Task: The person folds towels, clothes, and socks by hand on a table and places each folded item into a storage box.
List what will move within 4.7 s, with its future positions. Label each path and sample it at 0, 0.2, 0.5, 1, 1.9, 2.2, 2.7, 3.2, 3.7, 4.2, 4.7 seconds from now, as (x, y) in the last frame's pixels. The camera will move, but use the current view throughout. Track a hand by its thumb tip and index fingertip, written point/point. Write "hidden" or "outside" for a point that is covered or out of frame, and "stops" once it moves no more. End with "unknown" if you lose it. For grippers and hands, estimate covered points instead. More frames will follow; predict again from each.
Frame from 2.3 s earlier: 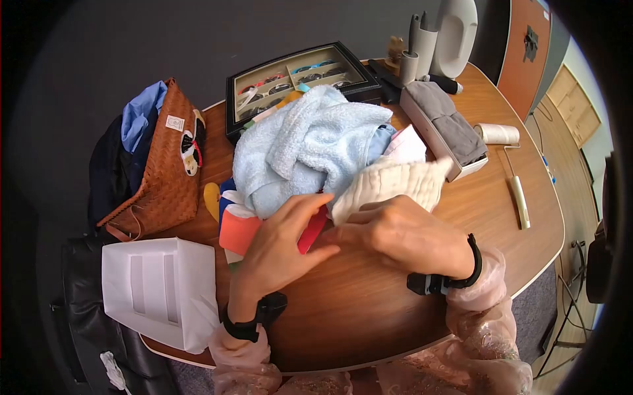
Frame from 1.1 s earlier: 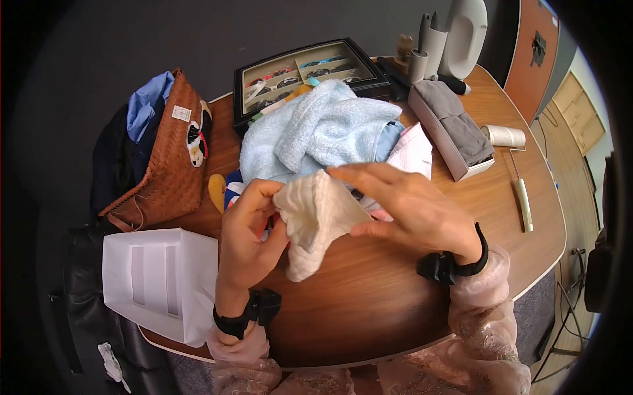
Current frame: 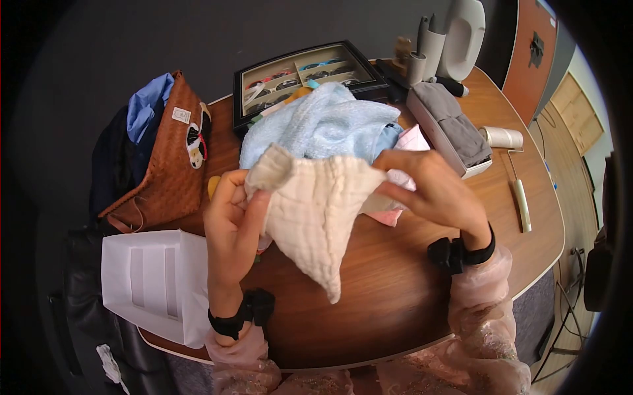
cream muslin cloth: (316, 209) (323, 194) (330, 190) (326, 216) (336, 208) (323, 181) (353, 253) (342, 234) (336, 236) (344, 235) (346, 232)
left hand: (263, 193)/(264, 177) (254, 188)/(260, 173) (241, 191)/(250, 169) (212, 193)/(225, 174) (257, 197)/(253, 199) (195, 180)/(200, 177) (185, 237)/(195, 217) (265, 193)/(263, 198) (256, 192)/(253, 198) (326, 226)/(321, 216) (395, 288)/(404, 277)
right hand: (382, 191)/(381, 179) (405, 157)/(409, 149) (421, 145)/(427, 137) (427, 196)/(428, 185) (419, 135)/(424, 126) (435, 138)/(438, 122) (512, 208)/(507, 180) (398, 198)/(387, 170) (373, 209)/(359, 190) (394, 196)/(382, 171) (417, 185)/(410, 160)

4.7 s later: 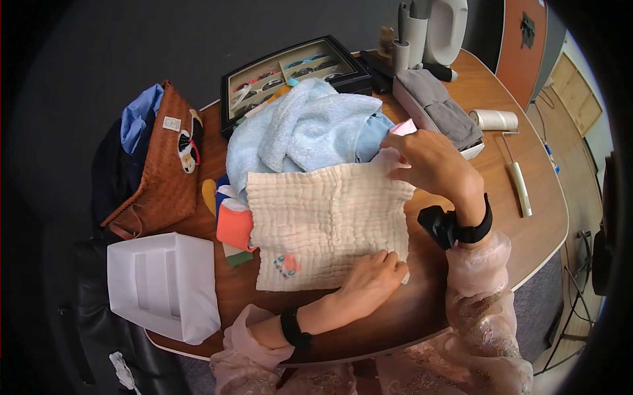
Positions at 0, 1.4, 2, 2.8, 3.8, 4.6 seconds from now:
cream muslin cloth: (331, 225) (334, 281) (302, 273) (320, 273) (321, 276) (323, 265)
left hand: (386, 280)/(394, 269) (309, 336)/(314, 324) (252, 271)/(248, 271) (277, 273)/(267, 269) (277, 284)/(268, 285) (278, 293)/(269, 292)
right hand: (400, 174)/(391, 149) (431, 264)/(430, 259) (350, 235)/(336, 217) (352, 233)/(345, 223) (356, 234)/(355, 215) (362, 204)/(360, 194)

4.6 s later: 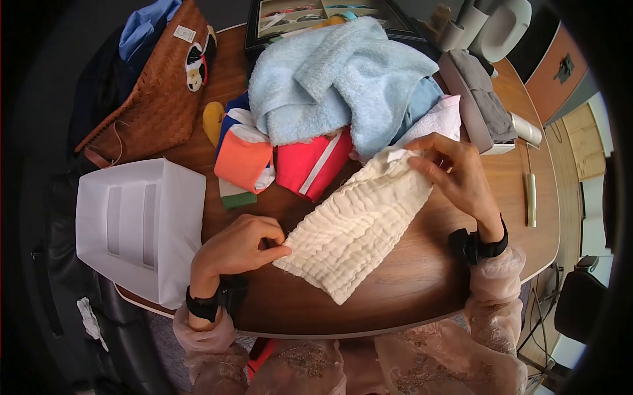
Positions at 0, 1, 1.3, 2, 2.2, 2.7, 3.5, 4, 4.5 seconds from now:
cream muslin cloth: (356, 225) (354, 222) (353, 223) (356, 225) (358, 227) (357, 232) (369, 231) (392, 245) (386, 236)
left hand: (289, 252)/(276, 249) (294, 245)/(283, 237) (295, 248)/(285, 240) (296, 254)/(282, 244) (294, 257)/(279, 249) (307, 245)/(289, 239) (307, 229)/(307, 209) (360, 225)/(362, 170) (357, 205)/(357, 184)
right hand: (415, 164)/(414, 152) (402, 176)/(410, 157) (399, 189)/(409, 168) (407, 181)/(414, 170) (412, 190)/(418, 176) (407, 191)/(415, 173) (416, 189)/(412, 175) (436, 225)/(423, 207) (428, 206)/(416, 190)

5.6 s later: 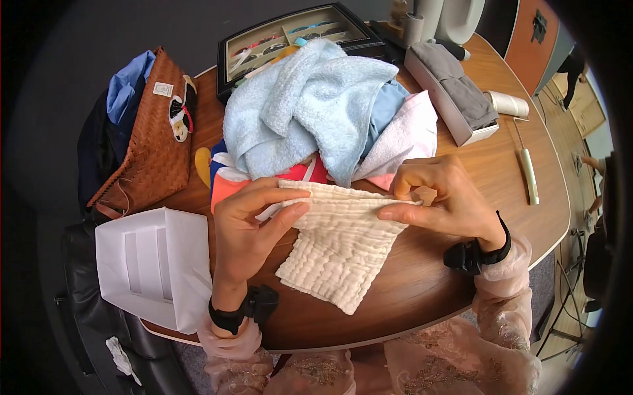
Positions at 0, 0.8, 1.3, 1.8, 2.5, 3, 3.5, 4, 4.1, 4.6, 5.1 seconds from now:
cream muslin cloth: (341, 239) (374, 244) (380, 222) (338, 221) (326, 193) (334, 192) (334, 233) (341, 223) (332, 226) (114, 268) (123, 257)
left hand: (303, 210)/(302, 193) (357, 265)/(354, 226) (360, 275)/(368, 249) (316, 226)/(321, 200) (295, 196)/(288, 167) (294, 204)/(281, 171) (285, 191)/(284, 183) (316, 232)/(310, 204) (305, 242)/(297, 215) (87, 268)/(89, 258) (104, 254)/(107, 252)
right hand: (387, 218)/(411, 203) (389, 248)/(389, 225) (402, 198)/(394, 189) (397, 182)/(385, 147) (395, 191)/(383, 162) (393, 181)/(384, 158) (396, 190)/(368, 148) (388, 199)/(369, 131) (391, 193)/(375, 126) (421, 171)/(398, 146) (430, 181)/(408, 154)

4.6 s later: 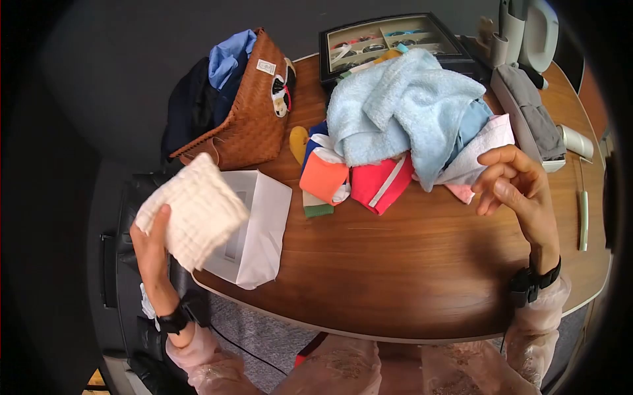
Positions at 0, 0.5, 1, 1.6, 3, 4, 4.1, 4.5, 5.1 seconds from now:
cream muslin cloth: (194, 211) (194, 210) (206, 214) stops
light blue fluffy towel: (403, 111) (403, 111) (403, 111) (403, 111) (415, 102) (410, 175) (429, 163) (517, 211) (479, 202)
left hand: (166, 205)/(170, 197) (176, 202)/(179, 202) (212, 216)/(211, 207) (221, 212)/(218, 209) (415, 145)/(414, 149) (383, 187)/(384, 171) (394, 174)/(386, 149) (430, 206)/(424, 152) (472, 250)/(477, 215)
right hand: (494, 181)/(479, 157) (500, 189)/(486, 164) (505, 195)/(493, 168) (510, 208)/(495, 191) (543, 201)/(532, 182) (460, 200)/(452, 182) (488, 184)/(480, 167) (593, 141)/(577, 121) (489, 170)/(496, 147)

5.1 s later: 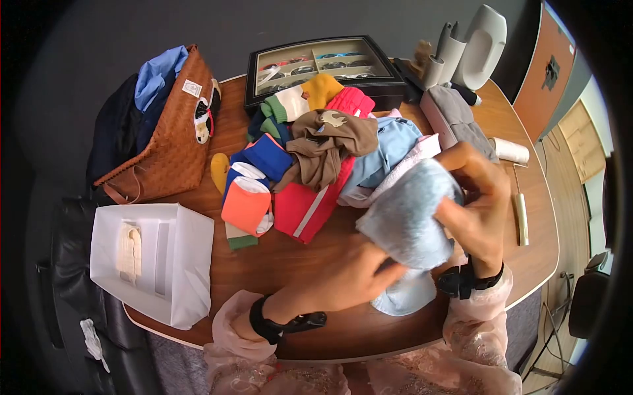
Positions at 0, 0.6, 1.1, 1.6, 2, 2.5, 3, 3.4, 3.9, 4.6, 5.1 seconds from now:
light blue fluffy towel: (410, 227) (405, 237) (227, 211) (303, 201) (378, 157) (378, 165) (360, 166) (332, 185) (312, 186) (344, 233) (330, 179)
left hand: (408, 273)/(410, 239) (350, 242)/(345, 179) (238, 271)/(252, 229) (335, 200)/(359, 180) (264, 143)/(307, 140) (344, 188)/(310, 148) (284, 159)/(294, 146) (272, 163)/(284, 147) (233, 160)/(252, 140) (322, 177)/(327, 164) (202, 154)/(206, 131)
right hand: (422, 199)/(429, 175) (419, 204)/(412, 174) (380, 251)/(369, 142) (384, 198)/(363, 184) (453, 111)/(425, 110) (436, 137)/(403, 135) (439, 133)/(410, 132) (387, 188)/(373, 161) (379, 204)/(355, 165) (384, 220)/(361, 207) (409, 209)/(396, 189)

